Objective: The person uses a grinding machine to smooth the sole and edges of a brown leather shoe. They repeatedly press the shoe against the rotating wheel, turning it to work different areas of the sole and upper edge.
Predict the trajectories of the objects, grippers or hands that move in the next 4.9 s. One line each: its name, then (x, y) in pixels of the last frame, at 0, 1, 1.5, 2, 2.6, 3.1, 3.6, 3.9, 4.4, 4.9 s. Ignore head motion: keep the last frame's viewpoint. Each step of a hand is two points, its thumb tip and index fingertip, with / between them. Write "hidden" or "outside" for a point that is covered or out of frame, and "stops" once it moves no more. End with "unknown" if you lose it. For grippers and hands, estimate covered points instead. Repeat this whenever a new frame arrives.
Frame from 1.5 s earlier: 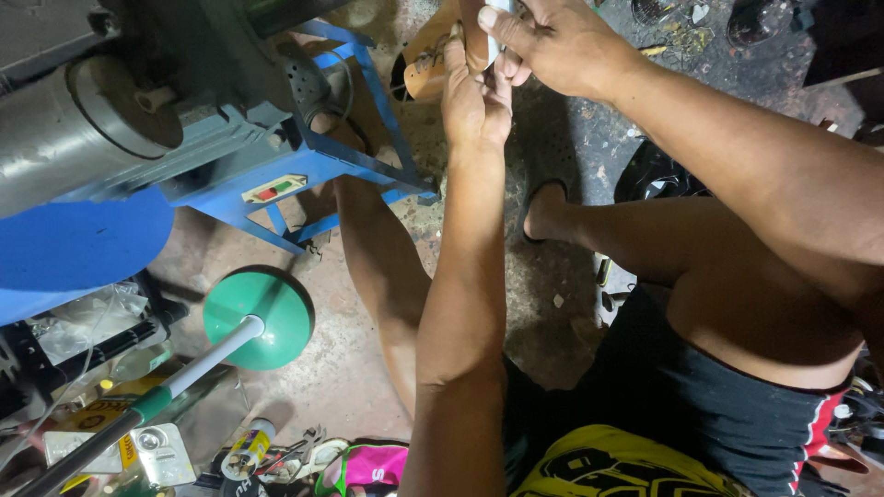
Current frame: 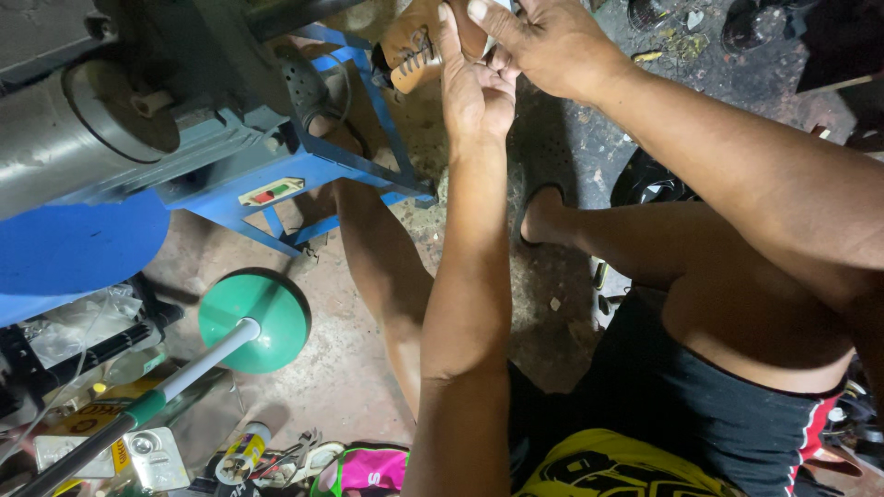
left hand: (440, 19)/(479, 15) (447, 25)/(483, 17) (446, 29)/(485, 26) (446, 42)/(459, 16) (442, 34)/(475, 19) (436, 17)/(475, 8) (444, 26)/(479, 18) (447, 29)/(483, 23) (449, 40)/(488, 23) (451, 47)/(467, 20)
right hand: (476, 11)/(483, 23) (489, 27)/(492, 26) (494, 36)/(490, 32) outside/(505, 6) (490, 41)/(487, 36) (485, 19)/(482, 33) (496, 31)/(490, 35) (500, 35)/(494, 39) (513, 30)/(502, 40) outside/(509, 10)

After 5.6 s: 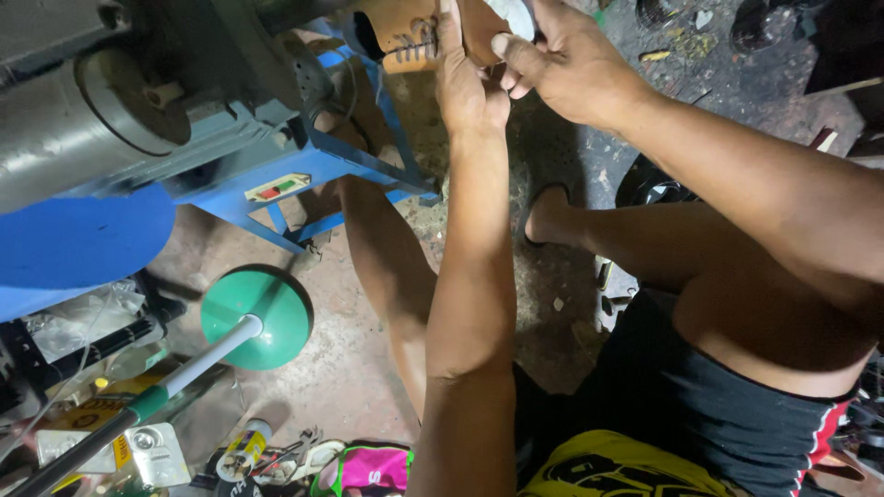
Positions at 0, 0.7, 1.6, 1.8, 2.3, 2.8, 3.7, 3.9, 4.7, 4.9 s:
brown leather shoe with white sole: (434, 25) (438, 17) (440, 25) (441, 26) (444, 32) (438, 30) (440, 23) (441, 24) (450, 33) (450, 36)
left hand: (440, 13)/(480, 17) outside/(483, 8) (449, 8)/(496, 33) (450, 13)/(498, 32) (453, 16)/(503, 37) (447, 15)/(488, 20) (447, 1)/(494, 10) (449, 8)/(492, 13) (458, 32)/(486, 14) (457, 36)/(481, 17)
right hand: (499, 43)/(491, 4) (497, 26)/outside (509, 38)/(507, 10) (512, 38)/(512, 3) (515, 50)/(510, 17) (503, 29)/(499, 34) (506, 20)/(503, 36) (509, 24)/(507, 37) (554, 2)/(526, 8) (544, 15)/(525, 16)

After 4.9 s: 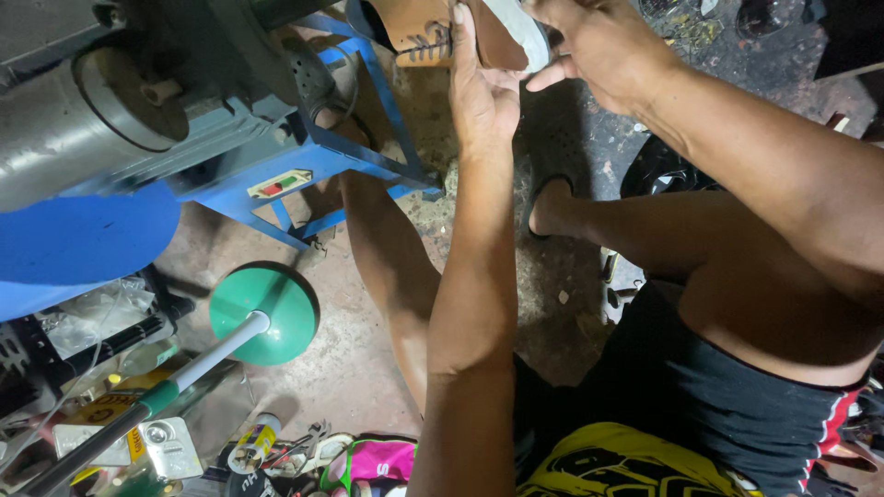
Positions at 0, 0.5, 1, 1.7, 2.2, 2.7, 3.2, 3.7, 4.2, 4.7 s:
brown leather shoe with white sole: (447, 25) (452, 22) outside outside (448, 2) (451, 12) (453, 15) (451, 20) (442, 16) (446, 1)
left hand: (455, 25)/(479, 5) (444, 17)/(464, 2) outside outside outside outside (459, 18)/outside (451, 18)/outside (449, 14)/outside outside/(498, 6)
right hand: (540, 0)/(522, 2) (523, 13)/(513, 22) (502, 11)/outside (495, 8)/outside (504, 22)/outside (517, 28)/outside outside/(512, 6) (526, 15)/(508, 9) (497, 47)/outside (491, 13)/outside

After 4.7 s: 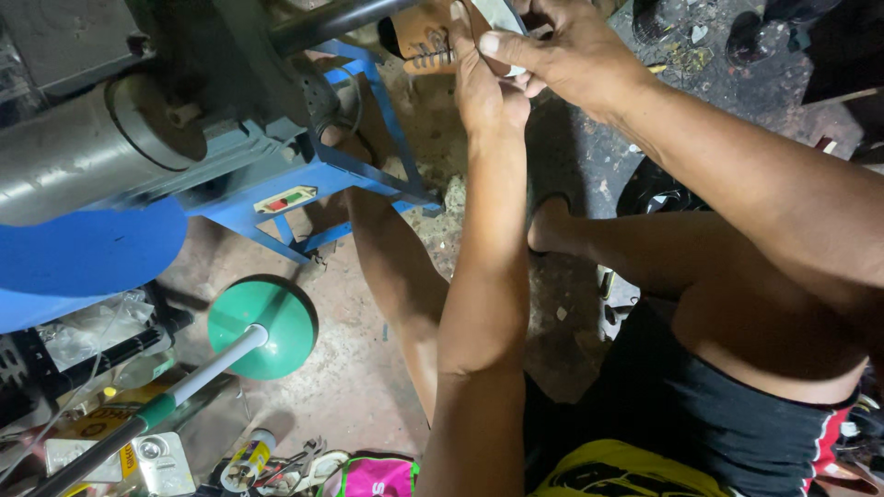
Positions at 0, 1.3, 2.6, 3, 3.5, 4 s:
brown leather shoe with white sole: (449, 30) (460, 39) (469, 55) (475, 54) (472, 48) (475, 41)
left hand: (449, 14)/(498, 35) (458, 23)/(507, 36) (470, 47)/(505, 41) (472, 55)/(510, 38) (441, 37)/(468, 25) (436, 23)/(469, 9)
right hand: (493, 43)/(500, 19) (504, 57)/(510, 32) (515, 88)/(524, 36) (522, 78)/(524, 42) (504, 82)/(519, 27) (508, 48)/(505, 22)

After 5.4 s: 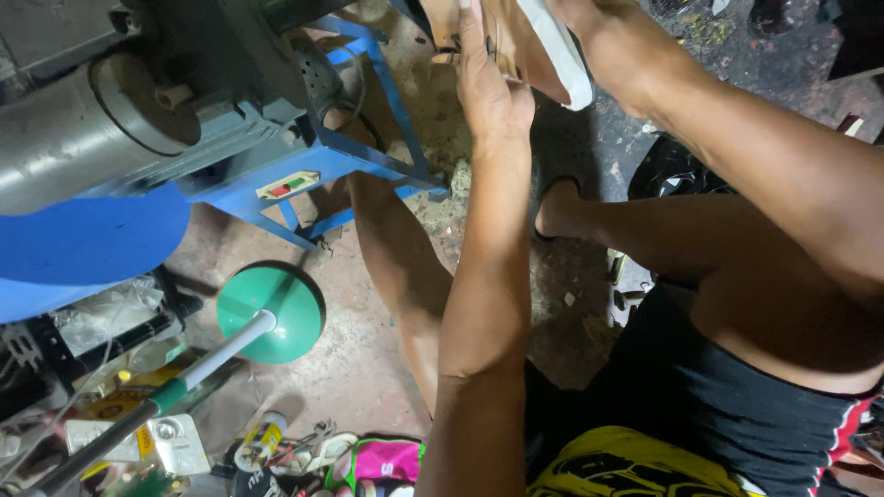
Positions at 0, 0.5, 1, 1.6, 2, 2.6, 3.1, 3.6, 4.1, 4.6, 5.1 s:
brown leather shoe with white sole: (503, 33) (498, 32) (479, 23) (479, 8) (480, 10) (488, 23) (494, 35) (487, 32) (471, 39) (470, 33) (472, 15)
left hand: (463, 16)/(478, 2) (460, 13)/(468, 3) (442, 8)/outside outside outside (456, 6)/outside (457, 17)/outside (446, 22)/(458, 2) (433, 26)/(450, 7) (431, 26)/(453, 4) (436, 8)/outside
right hand: (554, 1)/(542, 17) outside (510, 46)/(504, 1) (511, 14)/outside (509, 13)/(507, 21) (522, 36)/(516, 7) (536, 43)/(529, 23) (546, 6)/(525, 26) (532, 28)/(514, 20) (527, 21)/(501, 21) (502, 32)/outside

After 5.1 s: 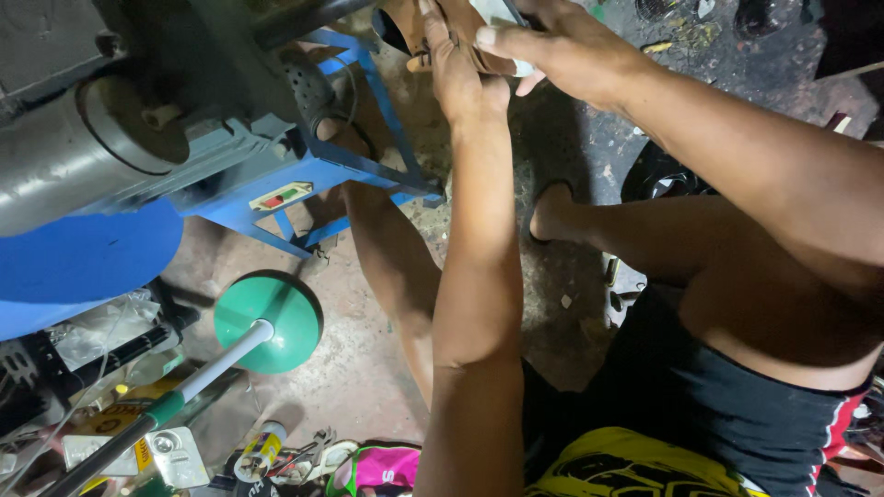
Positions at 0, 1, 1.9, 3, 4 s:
brown leather shoe with white sole: (459, 25) (469, 39) (478, 46) (483, 43) (492, 50)
left hand: (423, 18)/outside (430, 7)/outside (435, 33)/(472, 23) (437, 27)/(466, 15) (452, 38)/(466, 16)
right hand: (486, 42)/outside (491, 30)/(487, 34) (507, 38)/(504, 39) (512, 34)/(504, 47) (539, 10)/(544, 41)

